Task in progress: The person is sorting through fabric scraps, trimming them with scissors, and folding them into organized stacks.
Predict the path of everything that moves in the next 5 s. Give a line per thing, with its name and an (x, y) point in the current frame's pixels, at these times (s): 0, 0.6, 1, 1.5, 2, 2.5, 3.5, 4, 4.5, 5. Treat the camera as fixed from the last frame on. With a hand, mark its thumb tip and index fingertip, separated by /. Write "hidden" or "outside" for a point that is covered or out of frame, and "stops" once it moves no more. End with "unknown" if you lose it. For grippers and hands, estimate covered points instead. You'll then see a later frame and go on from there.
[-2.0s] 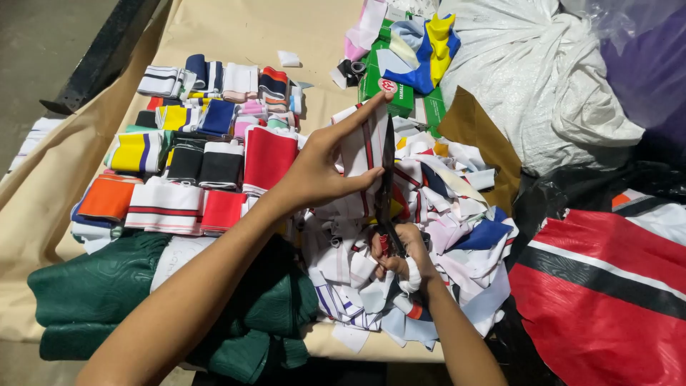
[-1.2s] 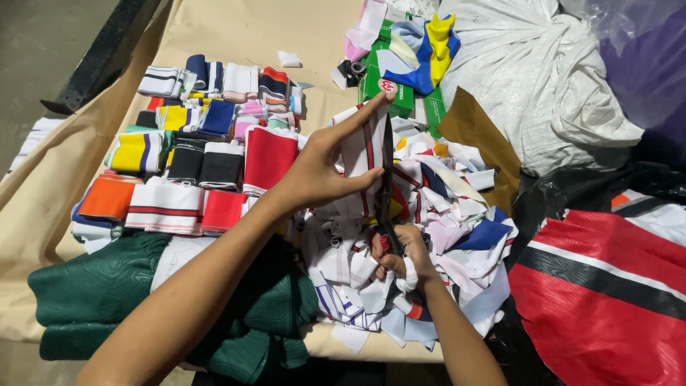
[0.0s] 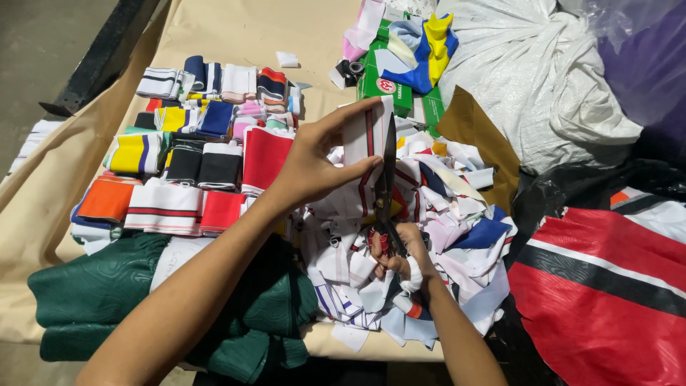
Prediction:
left hand: (381, 160)/(377, 97) (381, 161)/(377, 94) (383, 161)/(377, 94) (383, 161)/(378, 94) (386, 172)/(386, 95) (384, 173)/(385, 92) (386, 176)/(387, 92) (383, 181)/(387, 91) (381, 184)/(386, 93) (383, 171)/(386, 87)

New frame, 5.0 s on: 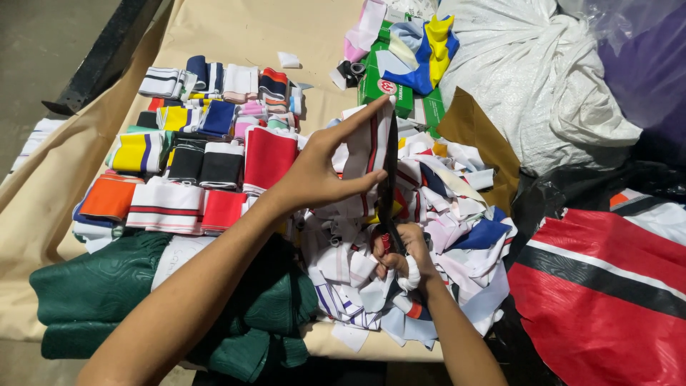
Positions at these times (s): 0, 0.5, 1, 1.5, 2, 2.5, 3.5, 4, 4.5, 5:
left hand: (382, 170)/(385, 87) (381, 161)/(374, 90) (381, 167)/(377, 92) (380, 166)/(376, 91) (381, 166)/(375, 88) (383, 166)/(378, 88) (388, 177)/(386, 96) (389, 176)/(385, 95) (388, 180)/(388, 95) (397, 168)/(390, 93)

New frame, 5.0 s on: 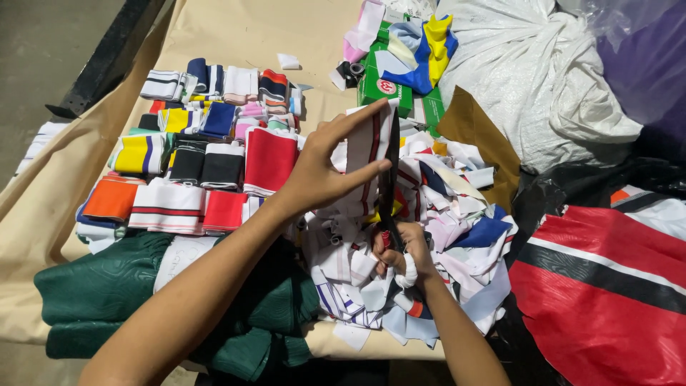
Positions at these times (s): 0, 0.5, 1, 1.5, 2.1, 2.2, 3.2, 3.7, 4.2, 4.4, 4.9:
left hand: (396, 165)/(387, 91) (382, 162)/(376, 92) (385, 169)/(381, 94) (386, 169)/(383, 97) (386, 169)/(384, 95) (386, 168)/(384, 96) (380, 148)/(376, 98) (382, 160)/(376, 95) stops

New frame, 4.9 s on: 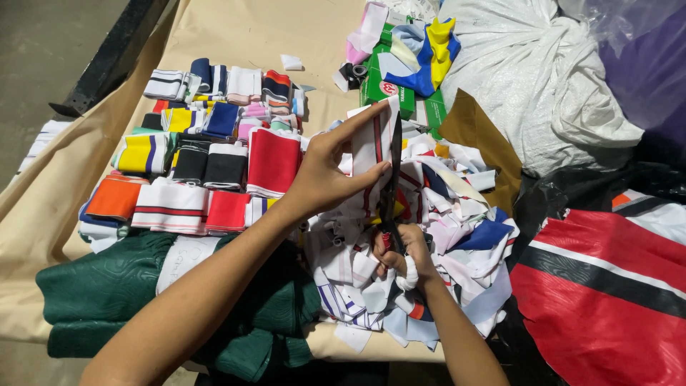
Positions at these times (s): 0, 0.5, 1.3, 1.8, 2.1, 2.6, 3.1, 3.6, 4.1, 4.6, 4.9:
white fabric strip with red and black stripe: (370, 155) (371, 154) (373, 155) (372, 155) (368, 156) (359, 158) (354, 163) (352, 153) (368, 151) stops
left hand: (386, 164)/(382, 97) (387, 166)/(384, 98) (387, 168)/(386, 100) (387, 169)/(386, 102) (387, 159)/(384, 98) (383, 148)/(376, 95) (360, 126)/(350, 96) (374, 135)/(372, 99) (386, 161)/(385, 102) stops

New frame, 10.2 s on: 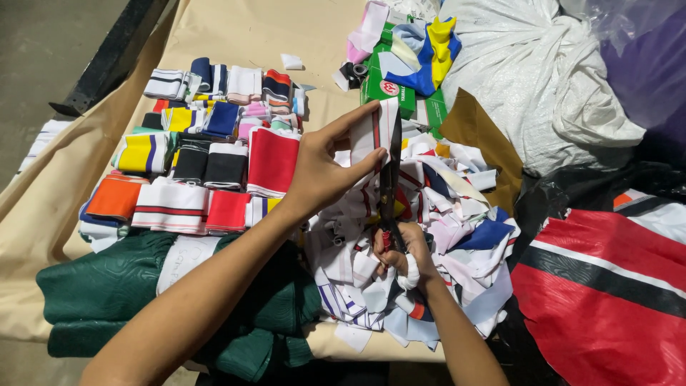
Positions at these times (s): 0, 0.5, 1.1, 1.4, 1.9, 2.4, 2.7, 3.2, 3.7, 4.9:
left hand: (383, 152)/(375, 101) (384, 152)/(375, 102) (386, 156)/(379, 104) (385, 156)/(378, 104) (379, 142)/(376, 110) (384, 151)/(377, 106) (383, 148)/(376, 118) stops

